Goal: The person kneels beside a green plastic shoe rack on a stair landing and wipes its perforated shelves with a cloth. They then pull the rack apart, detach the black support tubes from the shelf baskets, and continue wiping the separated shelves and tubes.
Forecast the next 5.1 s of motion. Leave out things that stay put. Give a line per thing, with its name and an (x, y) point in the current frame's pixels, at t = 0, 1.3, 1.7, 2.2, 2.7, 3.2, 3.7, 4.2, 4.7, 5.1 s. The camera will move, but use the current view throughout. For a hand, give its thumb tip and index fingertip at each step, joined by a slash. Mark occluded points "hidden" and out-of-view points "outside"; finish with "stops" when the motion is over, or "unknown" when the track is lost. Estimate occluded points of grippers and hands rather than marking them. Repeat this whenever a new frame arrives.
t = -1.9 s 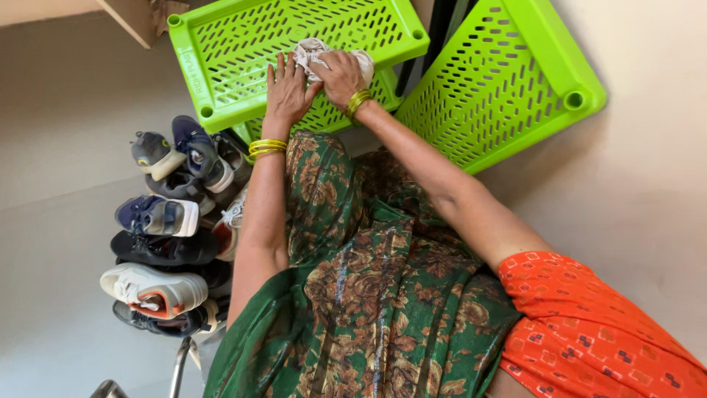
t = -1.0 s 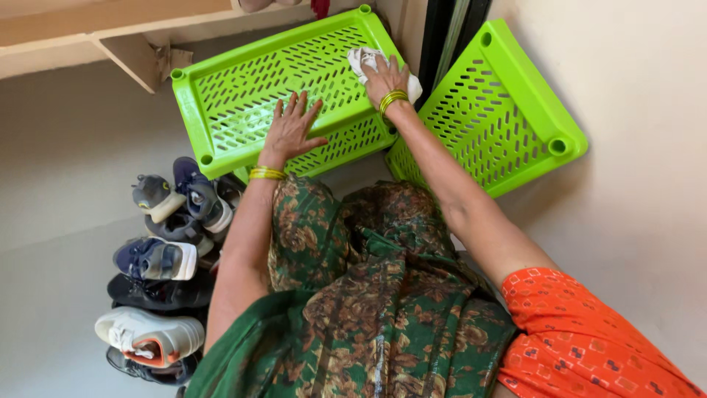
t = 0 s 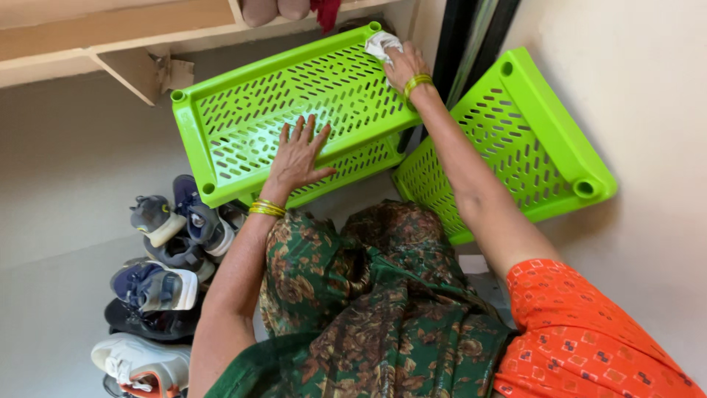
white wiping cloth: (383, 46) (287, 78) (333, 36) (263, 69) (359, 39) (213, 83) (204, 165) (211, 171) (268, 142) (372, 103)
left hand: (336, 173)/(327, 125) (330, 137)/(305, 113) (328, 136)/(300, 111) (327, 138)/(301, 112) (328, 136)/(300, 113) (329, 136)/(300, 105) (331, 136)/(303, 111) (325, 135)/(308, 114) (259, 152)/(246, 140) (260, 154)/(242, 140)
right hand: (386, 66)/(387, 52) (304, 88)/(293, 81) (332, 57)/(332, 41) (282, 87)/(263, 68) (359, 63)/(359, 38) (233, 107)/(213, 89) (240, 175)/(203, 169) (249, 193)/(212, 180) (281, 152)/(258, 138) (388, 123)/(369, 108)

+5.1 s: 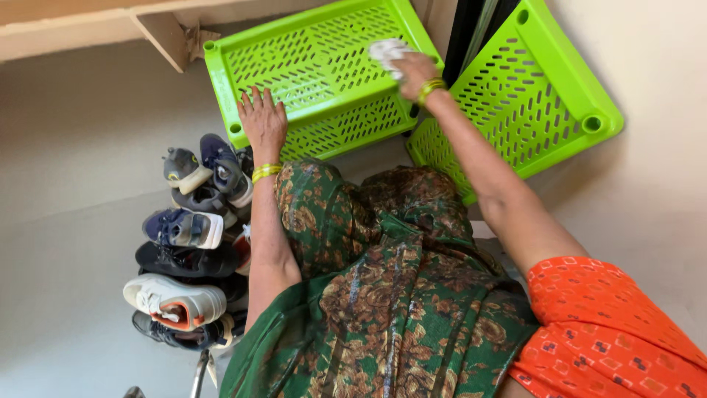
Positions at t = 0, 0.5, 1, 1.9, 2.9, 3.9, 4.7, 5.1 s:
white wiping cloth: (390, 54) (339, 74) (348, 77) (411, 55) (392, 168) stops
single green perforated shelf: (517, 105) (517, 105) (517, 105) (517, 105) (517, 105) (523, 106) (535, 114) (529, 123)
left hand: (280, 103)/(264, 89) (280, 102)/(265, 87) (283, 105)/(267, 89) (283, 103)/(270, 86) (281, 97)/(267, 80) (381, 119)/(376, 93) (374, 134)/(369, 108) (328, 125)/(332, 104)
right hand: (404, 82)/(387, 66) (364, 106)/(344, 85) (353, 108)/(342, 93) (418, 92)/(409, 62) (485, 176)/(486, 169) (529, 145)/(541, 137) (544, 148)/(573, 134) (566, 167)/(591, 155)

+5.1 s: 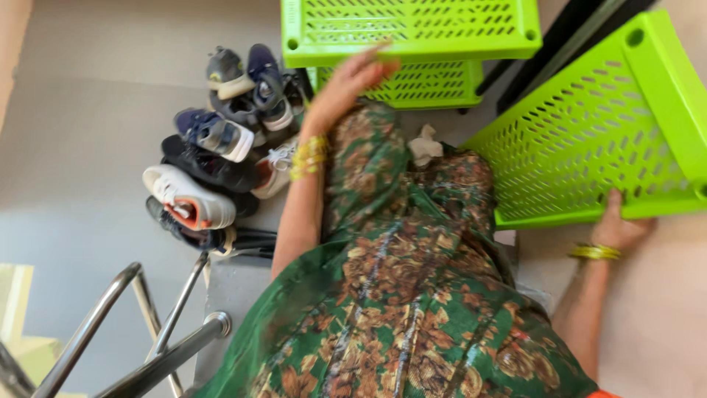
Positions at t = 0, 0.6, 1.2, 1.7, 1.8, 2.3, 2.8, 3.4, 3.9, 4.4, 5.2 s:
single green perforated shelf: (591, 133) (579, 156) stops
bunch of black tubes: (254, 243) (254, 243) (254, 243) (264, 246) (262, 245) (265, 240) (299, 156) (389, 76) (378, 84) (364, 108) (367, 112)
left hand: (376, 74)/(386, 53) (359, 166)/(360, 150) (302, 230)/(273, 218) (283, 224)/(246, 243) (285, 230)/(246, 244) (285, 230)/(241, 248) (317, 188)/(279, 161) (387, 112)/(371, 79) (371, 134)/(369, 95) (344, 155)/(351, 131) (347, 156)/(353, 138)
right hand: (612, 191)/(646, 185) (581, 215)/(597, 208) (486, 201)/(496, 196) (435, 187)/(437, 171) (442, 193)/(444, 177) (440, 194)/(441, 179) (416, 172)/(413, 159) (382, 122)/(384, 114) (372, 135)/(377, 112) (368, 154)/(374, 135) (376, 156)/(384, 138)

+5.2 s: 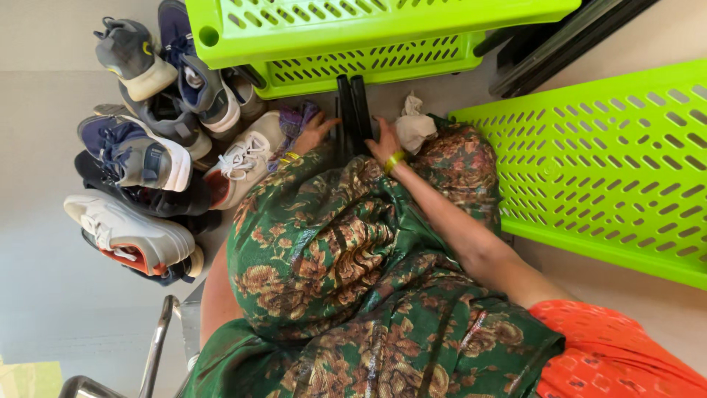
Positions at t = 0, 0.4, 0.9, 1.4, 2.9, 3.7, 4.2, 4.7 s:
bunch of black tubes: (353, 113) (364, 132) stops
single black support tube: hidden hidden hidden hidden hidden (336, 173) (326, 173) (343, 140)
left hand: (330, 144)/(336, 121) (294, 134)/(306, 110) (323, 116)/(321, 114) (345, 167)/(345, 146) (303, 165)/(298, 144) (357, 186)/(355, 175) (362, 196)/(358, 187) (347, 187)/(342, 181)
right hand: (365, 142)/(375, 118) (364, 186)/(360, 167) (349, 201)/(345, 195) (341, 215)/(334, 207) (361, 143)/(360, 129) (378, 176)/(381, 172) (333, 177)/(334, 174) (345, 157)/(338, 117)

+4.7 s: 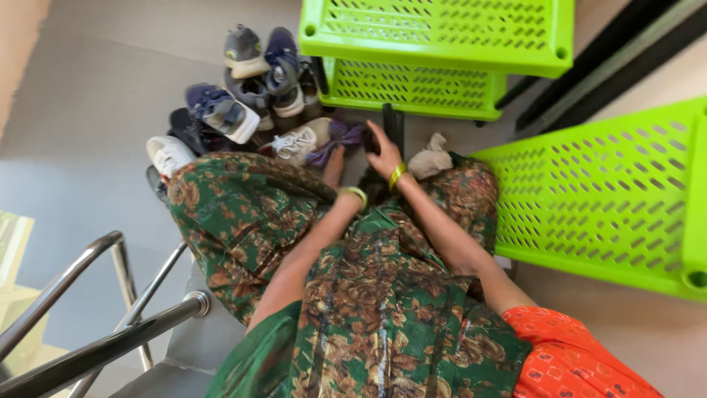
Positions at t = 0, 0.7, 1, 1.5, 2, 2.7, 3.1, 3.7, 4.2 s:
single black support tube: (370, 142) (411, 80) (440, 34) outside outside outside outside outside outside
left hand: (363, 192)/(359, 188) (407, 84)/(415, 64) (417, 52)/(430, 43) (393, 20)/outside outside outside outside outside outside
right hand: (368, 157)/(370, 123) (419, 61)/(434, 29) (461, 3)/outside outside outside outside outside outside outside

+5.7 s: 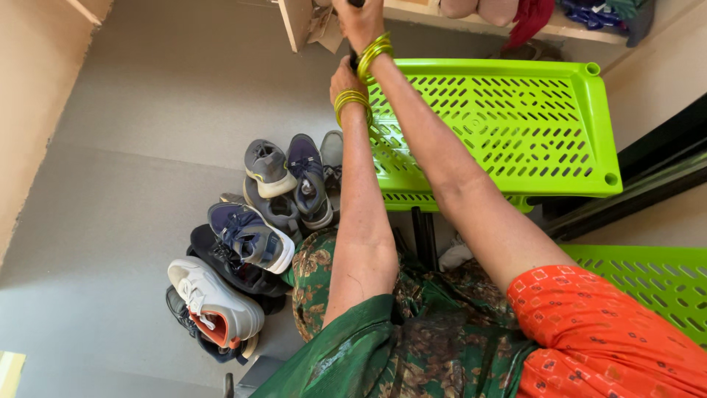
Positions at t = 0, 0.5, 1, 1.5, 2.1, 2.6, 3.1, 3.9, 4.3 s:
single black support tube: (356, 22) (352, 12) (354, 15) (349, 12) (351, 10) (348, 14) (350, 19) (347, 46) hidden
left hand: (359, 66)/(352, 57) (362, 65)/(351, 59) (369, 72)/(352, 59) (362, 68)/(350, 59) (359, 63)/(349, 56) (358, 64)/(345, 55) (357, 60)/(347, 53) (366, 85)/(325, 56) unknown
right hand: outside/(345, 14) (330, 14)/(346, 25) (331, 20)/(346, 23) (326, 2)/(341, 15) outside/(340, 14) (325, 8)/(340, 5) outside/(332, 17) (586, 151)/(616, 128) unknown

